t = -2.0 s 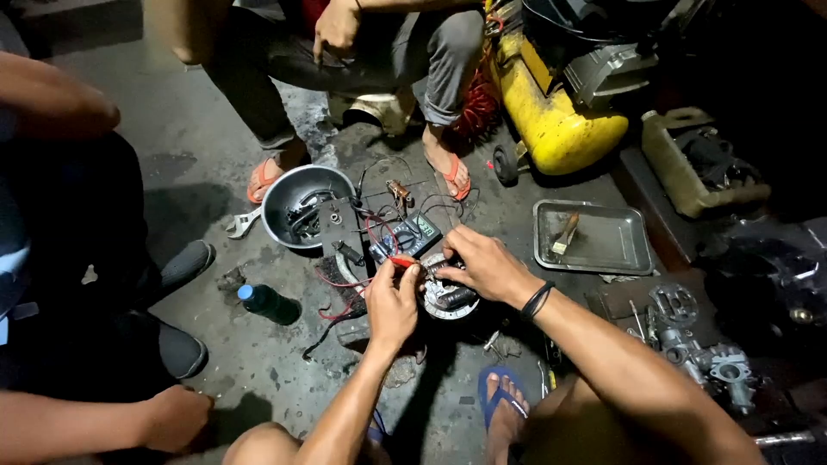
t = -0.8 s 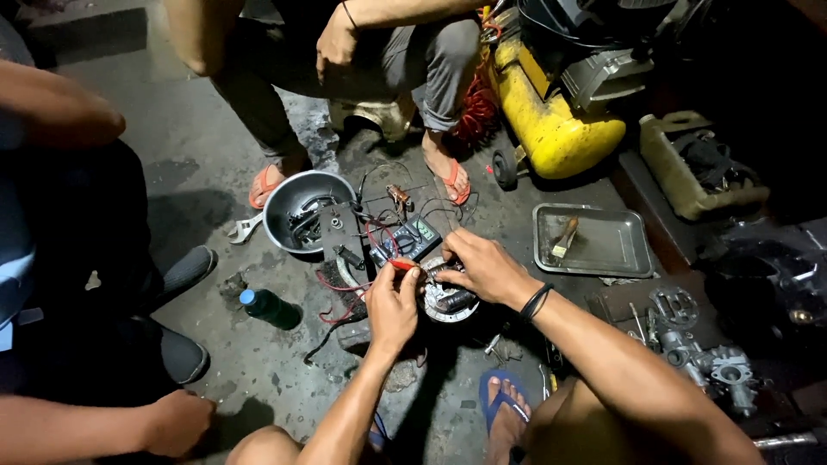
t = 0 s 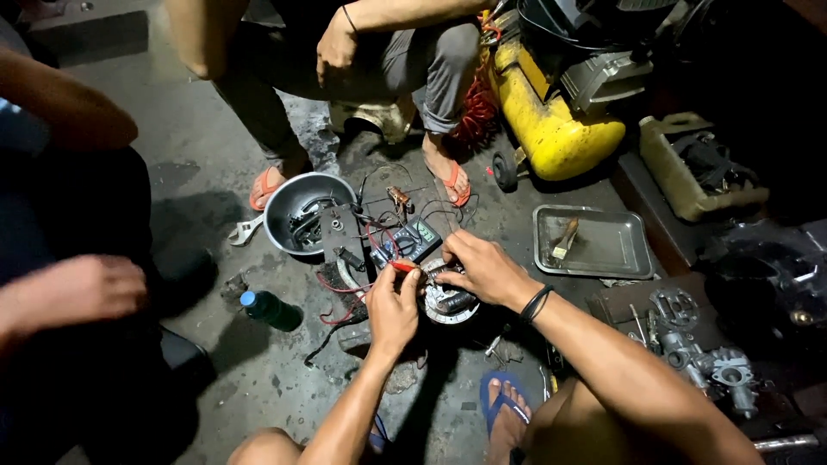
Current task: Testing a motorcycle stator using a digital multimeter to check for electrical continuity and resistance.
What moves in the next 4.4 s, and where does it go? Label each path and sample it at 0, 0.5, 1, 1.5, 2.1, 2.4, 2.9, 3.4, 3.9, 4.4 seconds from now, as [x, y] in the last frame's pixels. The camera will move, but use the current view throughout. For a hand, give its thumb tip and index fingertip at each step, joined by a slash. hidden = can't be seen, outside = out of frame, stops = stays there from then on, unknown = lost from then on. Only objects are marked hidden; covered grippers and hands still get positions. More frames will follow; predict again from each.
red multimeter test probe: [403, 266] [403, 266] [403, 265] [402, 266] [403, 267] [402, 268] [360, 261] [352, 275] [387, 289] [394, 272]
black multimeter test lead: [447, 265] [448, 265] [448, 264] [447, 265] [447, 265] [457, 253] [487, 247] [487, 254] [481, 255] [476, 253]
left hand: [414, 271]/[414, 266] [413, 272]/[414, 269] [414, 270]/[415, 267] [415, 271]/[415, 268] [415, 273]/[415, 267] [415, 274]/[414, 269] [378, 264]/[377, 255] [370, 282]/[368, 270] [406, 305]/[401, 293] [413, 279]/[403, 270]
right hand: [439, 280]/[449, 258] [438, 279]/[449, 259] [437, 279]/[449, 258] [439, 279]/[449, 257] [437, 279]/[450, 260] [445, 261]/[452, 250] [493, 243]/[498, 229] [496, 257]/[498, 238] [489, 264]/[488, 241] [474, 268]/[472, 245]

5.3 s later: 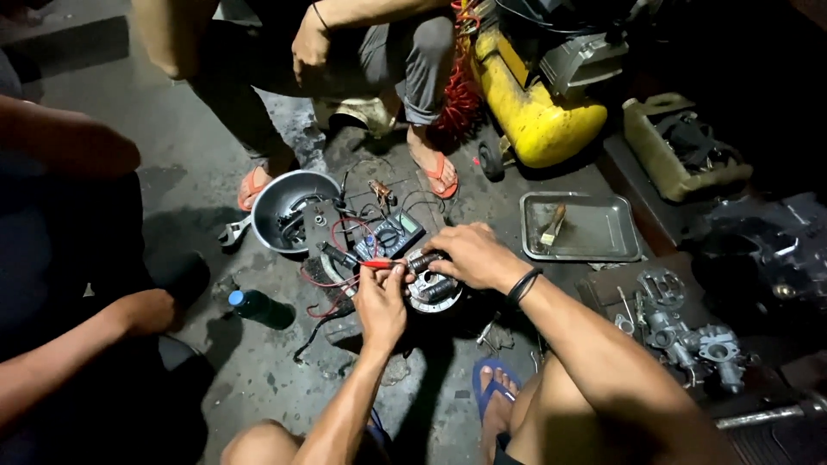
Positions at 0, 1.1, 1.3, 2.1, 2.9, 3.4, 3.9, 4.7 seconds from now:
black multimeter test lead: [435, 254] [435, 254] [436, 253] [436, 254] [450, 245] [449, 245] [445, 248] hidden
right hand: [430, 266]/[428, 252] [429, 266]/[429, 251] [430, 266]/[429, 253] [429, 266]/[429, 254] [450, 253]/[442, 241] [446, 255]/[442, 242] [445, 259]/[443, 247] [435, 307]/[421, 207]

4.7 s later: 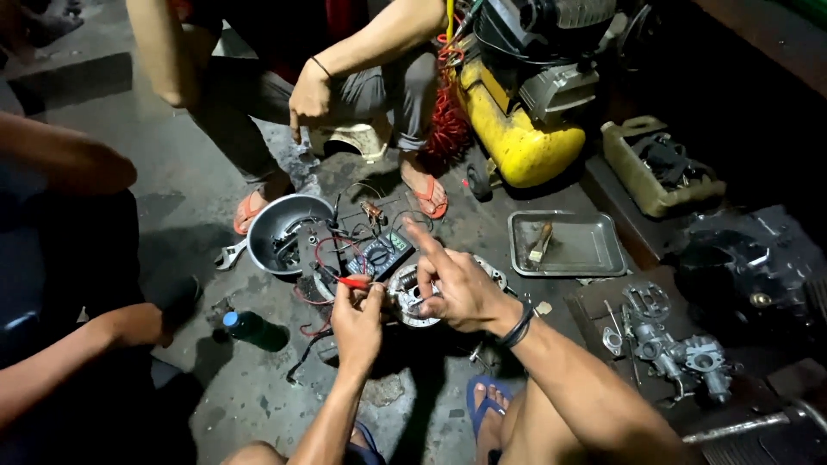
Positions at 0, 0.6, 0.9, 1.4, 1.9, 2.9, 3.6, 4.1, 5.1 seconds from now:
right hand: [420, 319]/[406, 226] [406, 302]/[406, 225] [404, 302]/[401, 228] [407, 298]/[400, 229] [411, 292]/[405, 258] [382, 267]/[364, 157] [323, 269]/[248, 124] [351, 266]/[308, 125] [392, 224]/[411, 192]

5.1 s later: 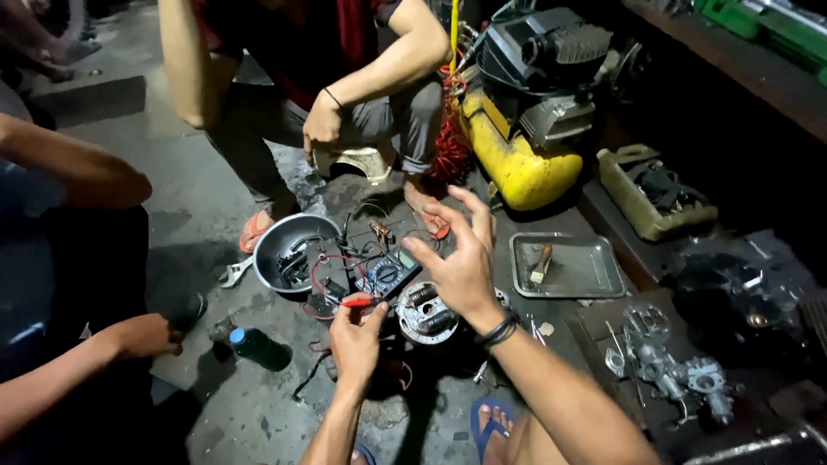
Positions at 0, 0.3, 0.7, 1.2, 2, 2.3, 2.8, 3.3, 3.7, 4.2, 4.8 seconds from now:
red multimeter test probe: [358, 302] [358, 303] [360, 307] [368, 302] [371, 304] [378, 302] stops
black multimeter test lead: hidden [453, 277] [453, 277] [456, 269] [442, 284] [440, 283] [441, 282] [438, 282] stops
left hand: [382, 306]/[372, 300] [384, 307]/[373, 299] [383, 308]/[377, 299] [387, 302]/[388, 293] [387, 308]/[385, 298] [394, 304]/[393, 296] stops
right hand: [409, 240]/[427, 210] [445, 149]/[480, 78] [443, 254]/[442, 236] [441, 280]/[435, 258] [433, 295]/[426, 284] stops

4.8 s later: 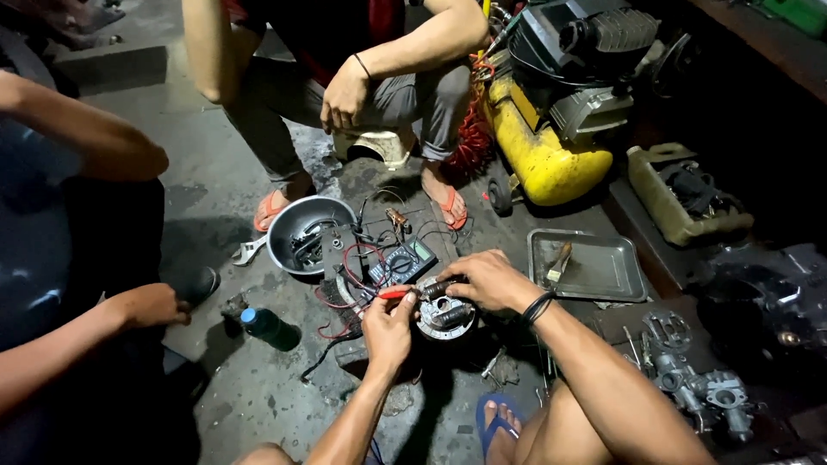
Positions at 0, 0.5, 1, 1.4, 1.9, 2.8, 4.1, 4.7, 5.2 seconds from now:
red multimeter test probe: [393, 293] [392, 295] [393, 294] [393, 294] [392, 294] [394, 293] [359, 292] [287, 335] [261, 345]
black multimeter test lead: [452, 280] [453, 280] [453, 280] [453, 280] [452, 280] [452, 279] [469, 272] [468, 276] [460, 273]
left hand: [410, 297]/[409, 289] [409, 296]/[407, 288] [410, 297]/[408, 290] [410, 298]/[409, 291] [410, 298]/[409, 289] [410, 298]/[409, 289] [381, 295]/[376, 288] [315, 334]/[314, 328] [289, 340]/[287, 335]
right hand: [447, 291]/[442, 281] [447, 291]/[443, 280] [445, 291]/[440, 280] [447, 291]/[441, 281] [447, 291]/[442, 280] [446, 291]/[442, 282] [468, 272]/[472, 244] [468, 290]/[459, 265] [463, 276]/[462, 268]

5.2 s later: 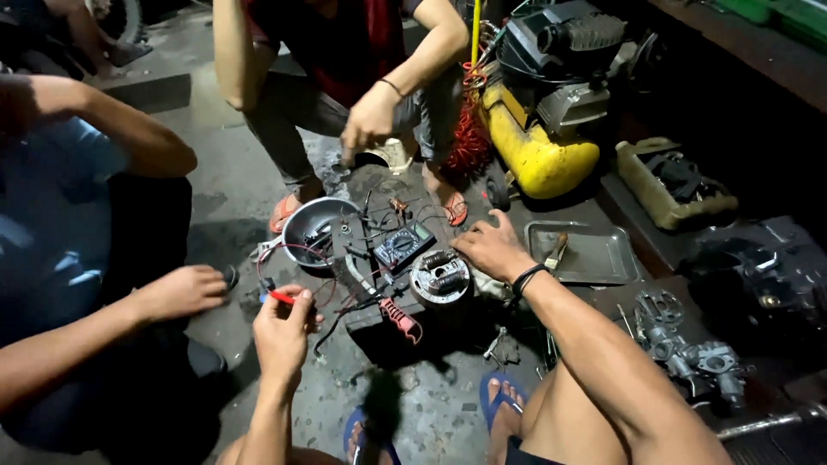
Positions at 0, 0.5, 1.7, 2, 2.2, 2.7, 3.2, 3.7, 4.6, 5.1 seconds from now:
red multimeter test probe: [282, 297] [318, 311] [353, 342] [358, 336] [356, 334] [354, 325] [362, 324] [374, 303] [394, 281] [399, 278]
black multimeter test lead: [457, 249] [481, 251] [474, 260] [474, 265] [475, 266] [476, 269] [472, 266] [471, 259] [468, 271] [464, 273]
left hand: [305, 293]/[303, 291] [335, 314]/[332, 317] [373, 351]/[357, 359] [377, 342]/[364, 352] [375, 341]/[367, 344] [373, 332]/[369, 334] [385, 325]/[381, 323] [392, 304]/[392, 303] [411, 290]/[411, 281] [419, 287]/[419, 277]
right hand: [460, 251]/[459, 245] [491, 255]/[493, 254] [470, 272]/[473, 261] [471, 276]/[471, 266] [474, 275]/[487, 270] [474, 280]/[484, 275] [470, 279]/[484, 275] [470, 277]/[478, 274] stops

